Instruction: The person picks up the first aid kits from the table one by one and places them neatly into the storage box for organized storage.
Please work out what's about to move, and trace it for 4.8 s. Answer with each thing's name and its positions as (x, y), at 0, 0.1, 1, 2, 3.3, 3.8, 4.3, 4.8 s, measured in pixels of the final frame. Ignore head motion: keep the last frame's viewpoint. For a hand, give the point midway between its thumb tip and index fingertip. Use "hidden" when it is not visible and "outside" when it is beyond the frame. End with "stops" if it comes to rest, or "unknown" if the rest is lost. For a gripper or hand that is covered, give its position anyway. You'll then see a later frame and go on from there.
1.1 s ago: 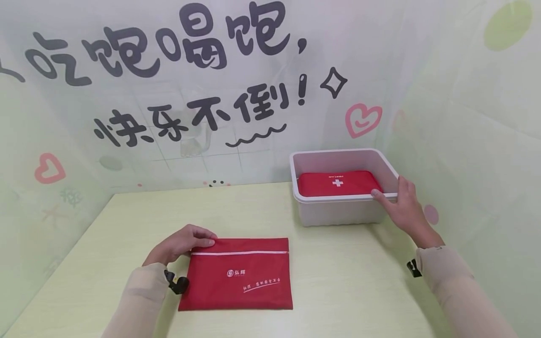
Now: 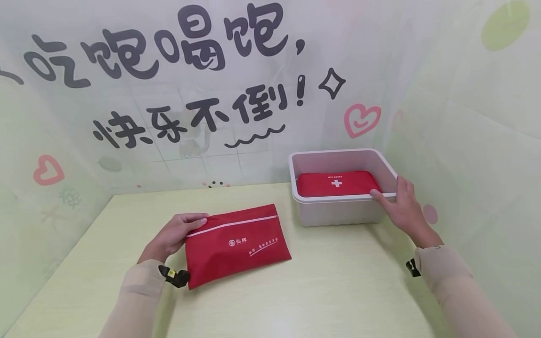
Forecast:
red zip pouch with white stripe: (236, 245) (236, 240) (230, 207) (251, 176) (295, 169) (307, 168) (317, 171) (325, 173)
left hand: (200, 217) (198, 214) (186, 188) (205, 158) (252, 145) (266, 143) (278, 146) (286, 146)

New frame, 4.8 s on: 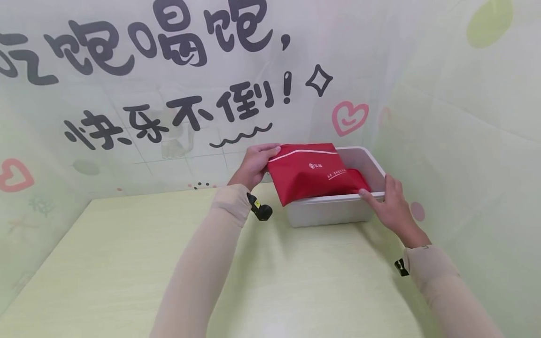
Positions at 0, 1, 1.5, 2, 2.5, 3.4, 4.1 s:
red zip pouch with white stripe: (313, 173) (323, 173) (326, 175) (323, 176) (324, 175) (325, 183) (325, 183)
left hand: (273, 146) (288, 146) (289, 147) (279, 148) (278, 150) (279, 137) (250, 143)

